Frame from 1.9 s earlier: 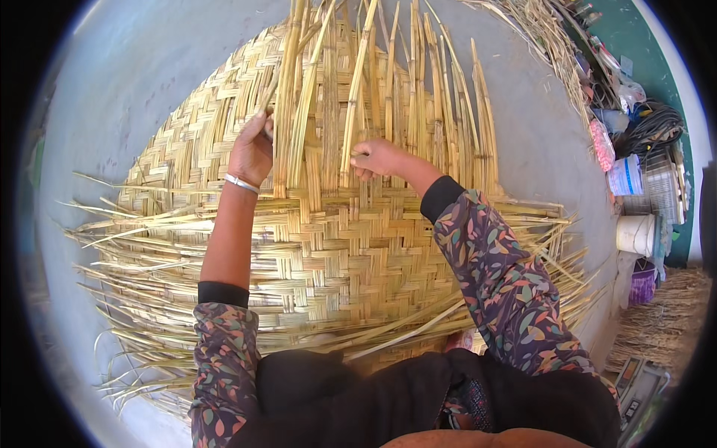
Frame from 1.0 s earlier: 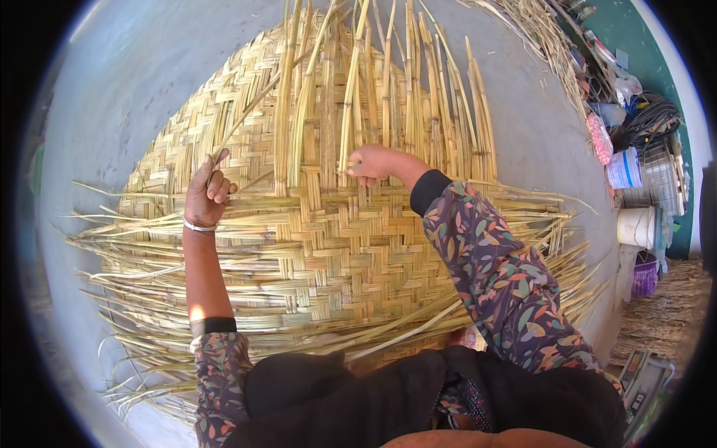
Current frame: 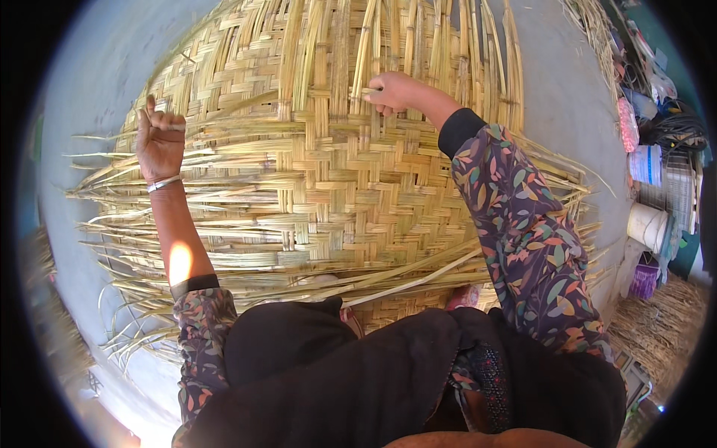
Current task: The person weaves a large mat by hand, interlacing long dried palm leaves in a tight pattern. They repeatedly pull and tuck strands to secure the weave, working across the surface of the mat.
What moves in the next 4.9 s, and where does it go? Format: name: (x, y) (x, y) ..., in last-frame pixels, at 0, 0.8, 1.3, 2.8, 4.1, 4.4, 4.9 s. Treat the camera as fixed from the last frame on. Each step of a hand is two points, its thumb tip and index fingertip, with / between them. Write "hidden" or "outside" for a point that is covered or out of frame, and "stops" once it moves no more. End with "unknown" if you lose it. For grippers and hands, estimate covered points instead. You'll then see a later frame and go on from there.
long dried palm leaf strip: (230, 110) (207, 114) (235, 103) (273, 98) (372, 109) (399, 109) (426, 113)
left hand: (142, 113)/(153, 100) (112, 135)/(119, 126) (186, 93)/(189, 98) (277, 86)/(275, 85) (315, 125)/(322, 106) (352, 105)/(348, 99) (401, 110)/(387, 104)
right hand: (363, 97)/(374, 100) (361, 91)/(375, 101) (380, 94)/(395, 97) (365, 91)/(373, 95) (394, 111)/(408, 110) (430, 118)/(437, 117) (435, 122)/(433, 129)

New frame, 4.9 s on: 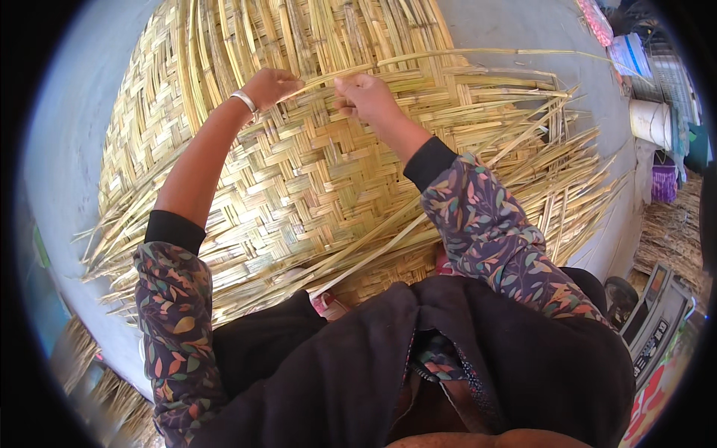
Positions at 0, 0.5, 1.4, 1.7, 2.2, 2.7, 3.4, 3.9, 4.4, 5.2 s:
long dried palm leaf strip: (330, 76) (343, 75) (346, 67) (344, 65) (361, 60) (396, 27) (252, 41) stops
left hand: (304, 85)/(295, 85) (302, 85)/(298, 82) (318, 74)/(311, 72) (310, 79)/(301, 76) (304, 84)/(297, 82) (300, 70)/(293, 73) (262, 82)/(265, 79) (265, 60)/(263, 54) (270, 60)/(273, 63) (269, 55)/(276, 51)
right hand: (337, 83)/(341, 90) (376, 61)/(372, 70) (370, 58)/(369, 58) (368, 56)/(371, 52) (407, 45)/(410, 44) (497, 11)/(496, 12) (341, 59)/(352, 59) (339, 48)/(343, 42) (331, 51)/(339, 50) (313, 7)/(315, 8)

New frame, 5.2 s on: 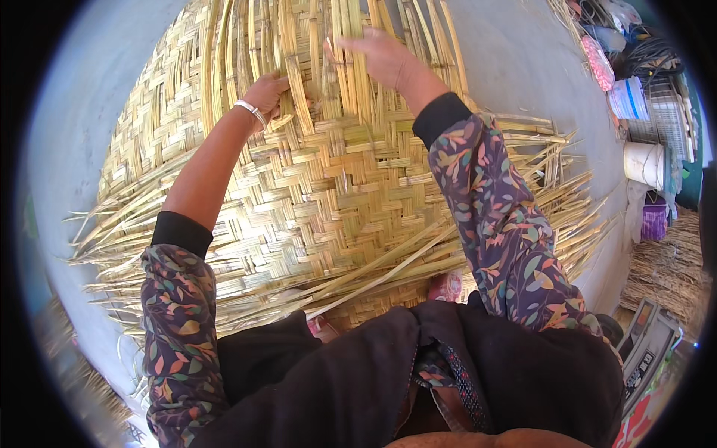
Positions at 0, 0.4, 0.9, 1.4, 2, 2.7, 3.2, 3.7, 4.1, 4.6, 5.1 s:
long dried palm leaf strip: (280, 62) (314, 66) (391, 47) (406, 92) (404, 99) (439, 93) (451, 93) (438, 97) (434, 85) (434, 87) (431, 94)
left hand: (292, 79)/(298, 76) (318, 98)/(325, 90) (302, 98)/(303, 91) (296, 106)/(289, 87) (316, 142)/(316, 114) (315, 134)/(308, 119) (393, 104)/(378, 93) (395, 106)/(375, 101) (404, 96)/(379, 93) (404, 101)/(383, 99) (398, 101)/(379, 99)
right hand: (342, 40)/(341, 40) (322, 29)/(319, 36) (366, 57)/(370, 57) (378, 96)/(387, 107) (375, 106)/(381, 118) (426, 93)/(430, 96) (450, 96)/(443, 93) (426, 96)/(422, 101) (412, 87)/(410, 96) (412, 93)/(413, 95) (448, 83)/(448, 84)

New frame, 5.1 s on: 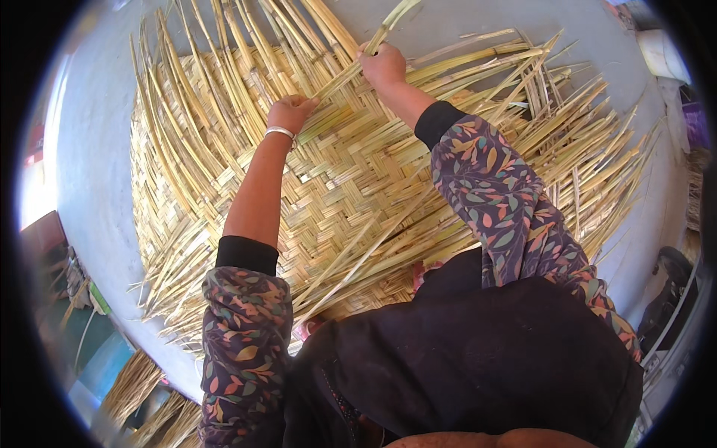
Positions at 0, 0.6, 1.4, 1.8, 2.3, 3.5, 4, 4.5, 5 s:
long dried palm leaf strip: (350, 73) (323, 56) (237, 88) (292, 78) (349, 75) (328, 52) (321, 59) (322, 59) (342, 7)
left hand: (317, 100)/(306, 104) (303, 104)/(293, 110) (289, 104)/(288, 112) (297, 100)/(291, 97) (304, 103)/(299, 101) (344, 71)/(340, 80) (342, 74)/(330, 76) (334, 73)/(333, 81) (353, 73)/(345, 76)
right hand: (359, 53)/(363, 53) outside (295, 48)/(302, 39) (273, 53)/(272, 43) (357, 62)/(356, 59) (363, 61)/(361, 50) (344, 50)/(346, 47) (346, 43)/(346, 42) (343, 41)/(338, 41)

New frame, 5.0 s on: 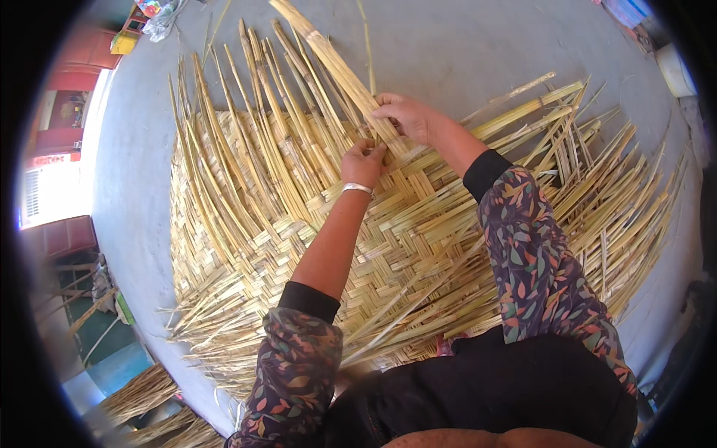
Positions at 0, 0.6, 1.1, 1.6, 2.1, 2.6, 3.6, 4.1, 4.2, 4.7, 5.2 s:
long dried palm leaf strip: (371, 73) (402, 120) (410, 137) (412, 151) (423, 145) (423, 166) hidden hidden hidden hidden hidden
long dried palm leaf strip: hidden hidden hidden hidden hidden hidden (418, 261) (358, 214) (330, 233) (322, 166) (270, 265)
left hand: (385, 144)/(378, 145) (376, 141)/(375, 138) (389, 174)/(371, 154) (390, 179)/(376, 156) (392, 182)/(386, 159) (391, 214)/(386, 192) (361, 295)/(360, 305) (274, 324)/(267, 305) (251, 325)/(246, 309) (78, 347)/(78, 344) (148, 314)/(138, 286)
right hand: (373, 113)/(369, 112) (402, 118)/(401, 113) (413, 128)/(416, 125) (424, 134)/(424, 135) (434, 124)/(436, 122) (447, 180)/(444, 162) (462, 216)/(456, 224) (479, 119)/(459, 103) (544, 57)/(522, 45) (540, 36)/(534, 37) (552, 77)/(547, 76)

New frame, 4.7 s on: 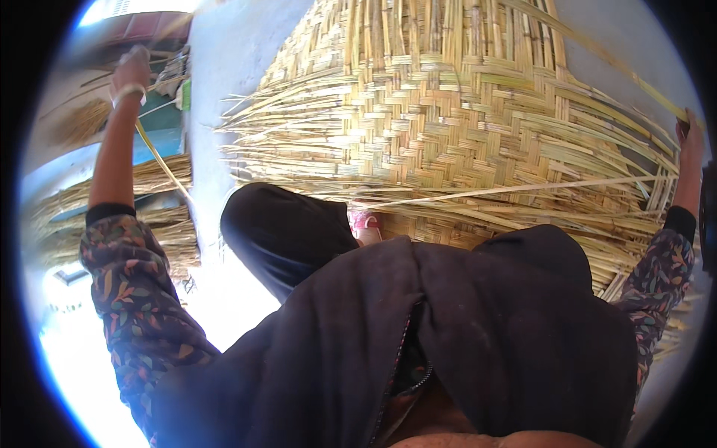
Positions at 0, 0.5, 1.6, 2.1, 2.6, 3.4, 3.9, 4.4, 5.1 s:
long dried palm leaf strip: (538, 17) (416, 67) (331, 4) (367, 12) (371, 16) (357, 13) (346, 16) (341, 10) (344, 2)
left hand: (143, 53)/(143, 54) (243, 60)/(251, 35) (333, 15)/(337, 15) (367, 32)/(368, 31) (375, 31)/(378, 33) (361, 21)/(367, 27) (354, 27)/(358, 30) (349, 27)/(358, 31) (351, 24)/(364, 25)
right hand: (688, 112)/(684, 109) (680, 145)/(678, 142) (482, 36)/(486, 43) (417, 29)/(423, 29) (417, 33)/(418, 30) (417, 22)/(425, 23) (399, 11)/(409, 10) (391, 14)/(401, 13) outside

